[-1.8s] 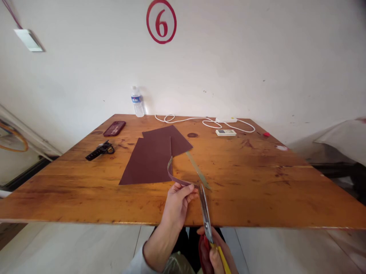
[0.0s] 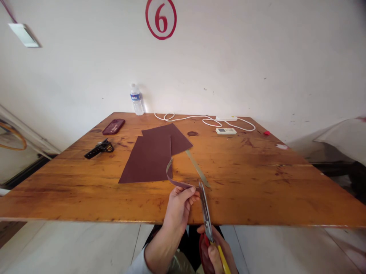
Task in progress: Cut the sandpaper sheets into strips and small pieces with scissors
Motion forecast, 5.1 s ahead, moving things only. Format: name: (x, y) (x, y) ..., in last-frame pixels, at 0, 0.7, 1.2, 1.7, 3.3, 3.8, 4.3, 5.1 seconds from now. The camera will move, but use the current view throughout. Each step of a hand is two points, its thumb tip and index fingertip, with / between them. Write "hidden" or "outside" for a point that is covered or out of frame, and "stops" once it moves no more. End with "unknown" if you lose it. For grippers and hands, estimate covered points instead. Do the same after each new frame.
narrow maroon sandpaper strip: (172, 180) (171, 183) (170, 183) (171, 185) (173, 190) (173, 190) (169, 186) (169, 181)

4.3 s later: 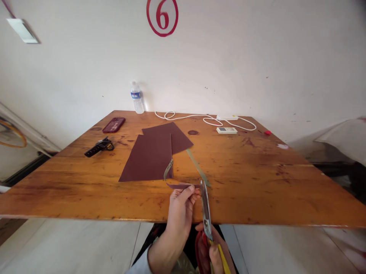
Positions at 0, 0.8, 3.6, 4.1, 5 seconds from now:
scissors with red and yellow handles: (209, 232) (208, 232) hidden hidden (222, 231)
narrow maroon sandpaper strip: (170, 185) (170, 179) (178, 172) (178, 172) (189, 167)
left hand: (197, 186)/(193, 188) (196, 185)/(191, 185) (191, 182)/(189, 186) (191, 184)/(189, 188) (199, 178)/(199, 178)

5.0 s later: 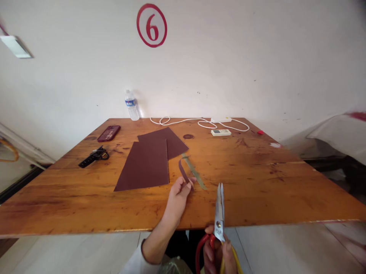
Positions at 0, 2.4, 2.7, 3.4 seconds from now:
scissors with red and yellow handles: (219, 234) hidden hidden (208, 239)
narrow maroon sandpaper strip: (184, 172) (179, 180) stops
left hand: (194, 182)/(195, 182) (195, 187)/(188, 192) stops

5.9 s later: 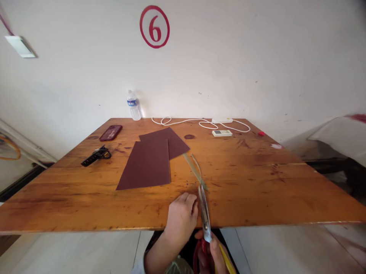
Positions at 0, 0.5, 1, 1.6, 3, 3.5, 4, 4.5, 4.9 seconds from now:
scissors with red and yellow handles: hidden hidden (207, 234) (222, 224) (210, 184) (202, 188) (197, 190) stops
narrow maroon sandpaper strip: (200, 176) (195, 179) (192, 179) (192, 181) (192, 175) stops
left hand: (192, 202)/(197, 206) (189, 202)/(197, 199) (191, 201)/(197, 199) (166, 179)/(174, 175) (192, 197)/(196, 201) unknown

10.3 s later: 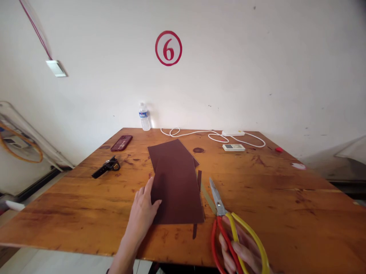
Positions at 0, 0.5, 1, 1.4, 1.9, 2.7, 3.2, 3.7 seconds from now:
maroon sandpaper sheet: (176, 187) (181, 185) (192, 180) (194, 180) stops
left hand: (156, 197)/(152, 178) (165, 192)/(162, 182) (176, 194)/(169, 183) (178, 194)/(170, 183) (178, 194)/(171, 184) (178, 194)/(172, 184) stops

